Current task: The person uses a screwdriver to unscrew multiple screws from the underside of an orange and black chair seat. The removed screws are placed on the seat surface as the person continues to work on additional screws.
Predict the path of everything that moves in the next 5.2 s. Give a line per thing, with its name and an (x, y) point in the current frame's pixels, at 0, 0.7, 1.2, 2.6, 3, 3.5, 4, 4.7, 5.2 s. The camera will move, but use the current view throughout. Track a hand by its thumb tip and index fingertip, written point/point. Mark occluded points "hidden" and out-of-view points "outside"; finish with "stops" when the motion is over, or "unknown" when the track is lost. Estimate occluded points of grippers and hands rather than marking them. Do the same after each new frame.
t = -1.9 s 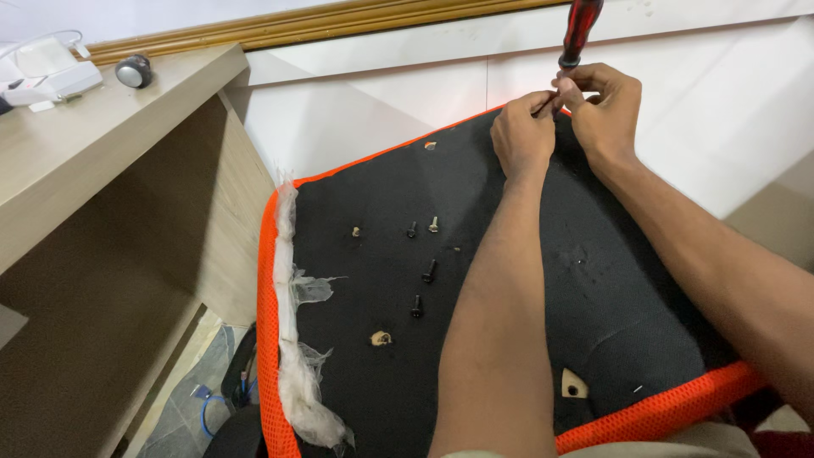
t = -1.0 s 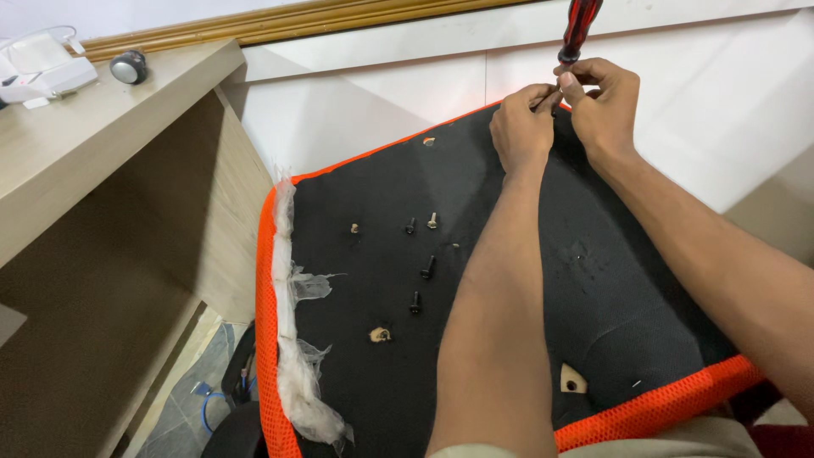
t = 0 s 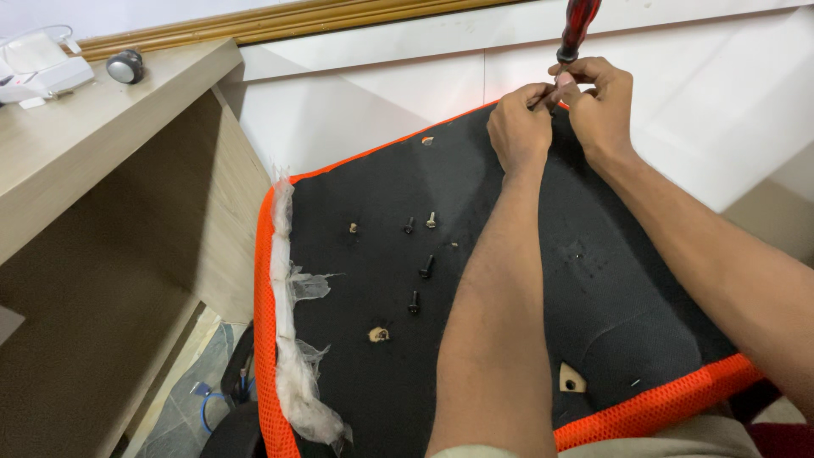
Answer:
red and black screwdriver: (568, 50) (574, 49) (551, 55) (588, 48) (573, 47) (568, 51) (575, 47) (573, 49) (580, 47)
left hand: (547, 96)/(550, 90) (556, 92)/(554, 87) (538, 101)/(544, 99) (564, 91)/(558, 95) (558, 90)/(558, 84) (549, 93)/(549, 90) stops
right hand: (560, 78)/(555, 73) (563, 75)/(561, 73) (550, 78)/(553, 72) (568, 69)/(579, 70) (563, 72)/(565, 70) (556, 75)/(559, 72) (566, 72)/(561, 72) (559, 76)/(566, 72) (566, 74)/(559, 73)

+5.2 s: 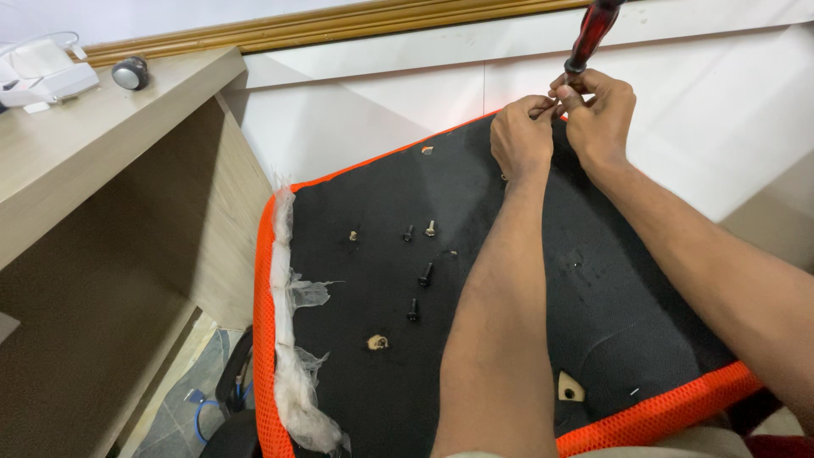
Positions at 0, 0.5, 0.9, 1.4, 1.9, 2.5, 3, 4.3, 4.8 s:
red and black screwdriver: (576, 61) (575, 58) (581, 58) (561, 61) (582, 58) (562, 59) (577, 56) (553, 61) (571, 52)
left hand: (548, 107)/(549, 104) (544, 110)/(550, 106) (550, 113)/(552, 103) (538, 116)/(547, 108) (552, 107)/(555, 97) (537, 109)/(543, 103) (552, 104)/(551, 96) (542, 127)/(550, 117) (555, 99)/(553, 97)

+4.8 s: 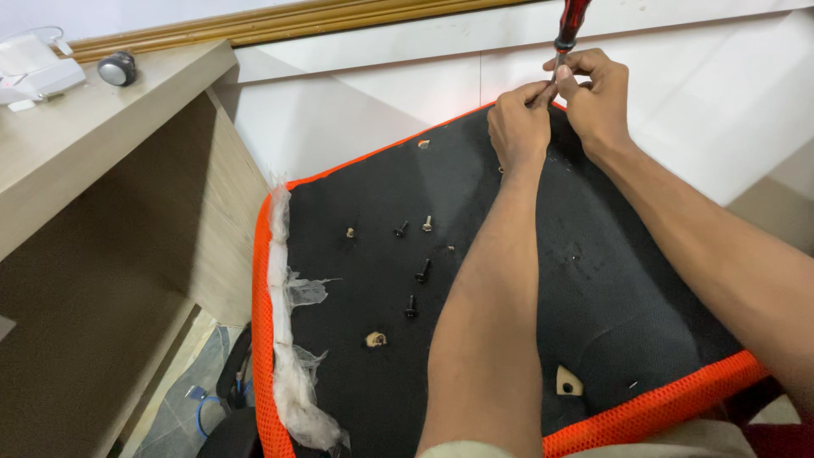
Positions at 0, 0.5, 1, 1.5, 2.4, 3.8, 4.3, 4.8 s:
red and black screwdriver: (566, 41) (561, 44) (557, 45) (557, 49) (611, 44) (647, 78) (609, 55) (592, 54)
orange and black chair seat: (486, 290) (486, 290) (486, 290) (486, 290) (486, 290) (572, 283) (577, 277) (577, 277)
black screw: hidden hidden hidden hidden (544, 115) (556, 251) stops
left hand: (551, 89)/(549, 87) (549, 88)/(545, 89) (543, 92)/(545, 86) (548, 95)/(546, 91) (548, 113)/(546, 113) (547, 150)/(552, 139) (536, 124)/(543, 111) (535, 122)/(545, 109)
right hand: (560, 67)/(552, 67) (549, 73)/(556, 68) (553, 68)/(546, 66) (549, 73)/(553, 71) (594, 64)/(585, 69) (609, 96)/(608, 95) (587, 74)/(588, 79) (583, 81)/(582, 79)

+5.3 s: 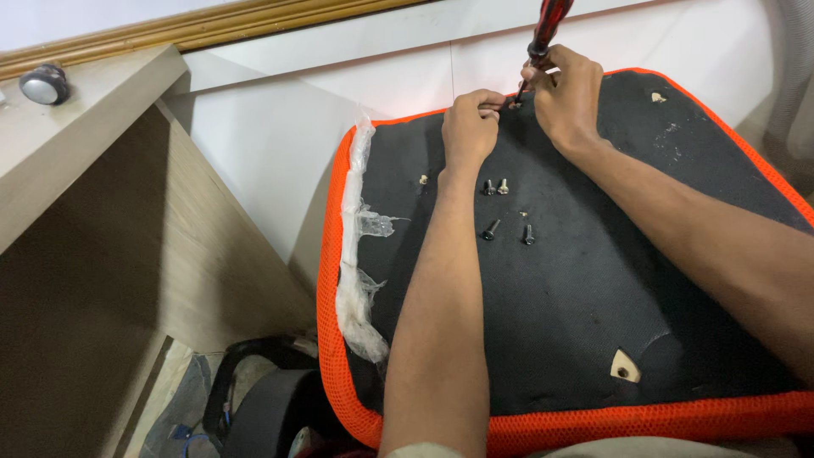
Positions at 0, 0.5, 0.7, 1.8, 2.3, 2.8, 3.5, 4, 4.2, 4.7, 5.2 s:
red and black screwdriver: (539, 46) (538, 47) (528, 44) (522, 24) (524, 44) (534, 42) (527, 40) (525, 41) (528, 41) stops
left hand: (492, 111)/(501, 97) (504, 105)/(510, 91) (518, 89)/(517, 81) (508, 88)/(512, 84) (510, 88)/(510, 86) (513, 85)/(510, 83) (513, 82)/(513, 83) stops
right hand: (530, 66)/(533, 66) (531, 69)/(533, 65) (522, 71)/(527, 63) (522, 37)/(519, 25) (512, 71)/(516, 71) (517, 70)/(525, 63) (516, 71)/(518, 63) (520, 68)/(515, 66) (521, 69)/(516, 69) (515, 70)/(522, 67) (520, 64)/(511, 66)

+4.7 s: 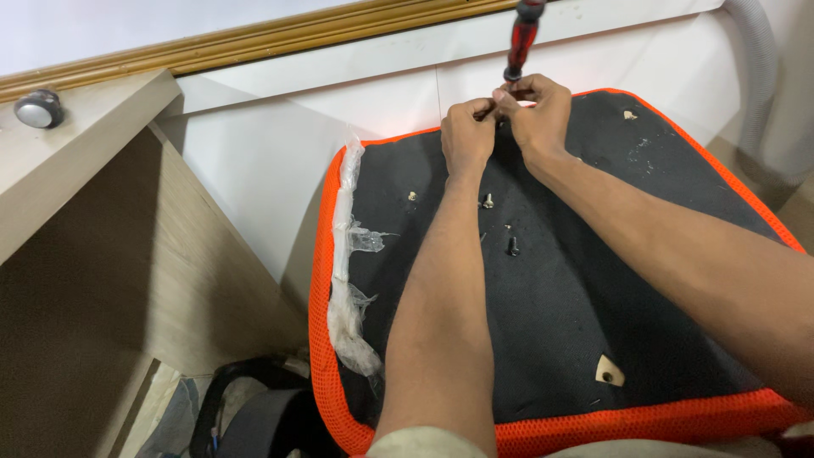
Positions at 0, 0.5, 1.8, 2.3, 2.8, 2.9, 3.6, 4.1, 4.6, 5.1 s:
red and black screwdriver: (514, 69) (514, 65) (550, 83) (540, 81) (477, 54) (471, 56) (495, 57) (503, 58) (502, 57) (512, 57)
left hand: (495, 108)/(496, 105) (499, 106)/(500, 102) (496, 102)/(496, 100) (490, 110)/(502, 98) (494, 91)/(494, 89) (493, 91)/(494, 90) (494, 98)/(499, 94) (487, 107)/(494, 108) (495, 100)/(491, 95) (499, 99)/(494, 98)
right hand: (498, 94)/(503, 90) (501, 88)/(494, 89) (500, 84)/(514, 89) (500, 71)/(512, 90) (515, 71)/(515, 77) (520, 71)/(516, 83) (502, 86)/(501, 84) (493, 90)/(500, 87) (496, 88)/(496, 86) (498, 87)/(504, 85)

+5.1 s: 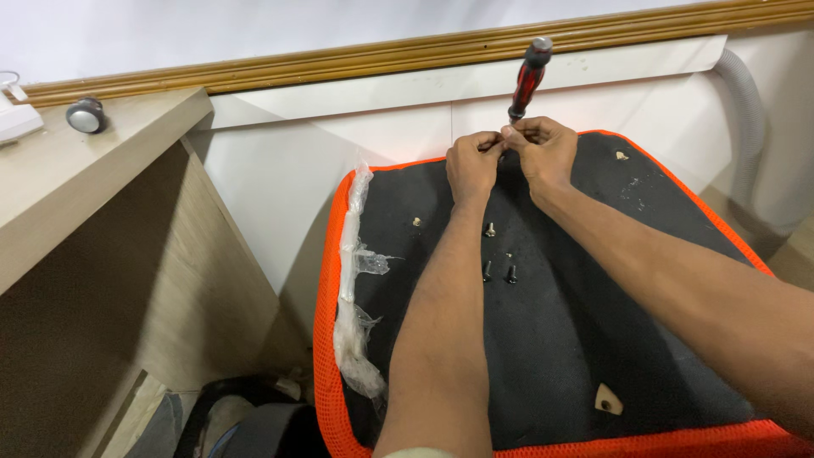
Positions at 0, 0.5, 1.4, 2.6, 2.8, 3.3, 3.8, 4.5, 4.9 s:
red and black screwdriver: (519, 104) (518, 102) (510, 97) (510, 99) (509, 101) (520, 96) (513, 98) (501, 99) (514, 99)

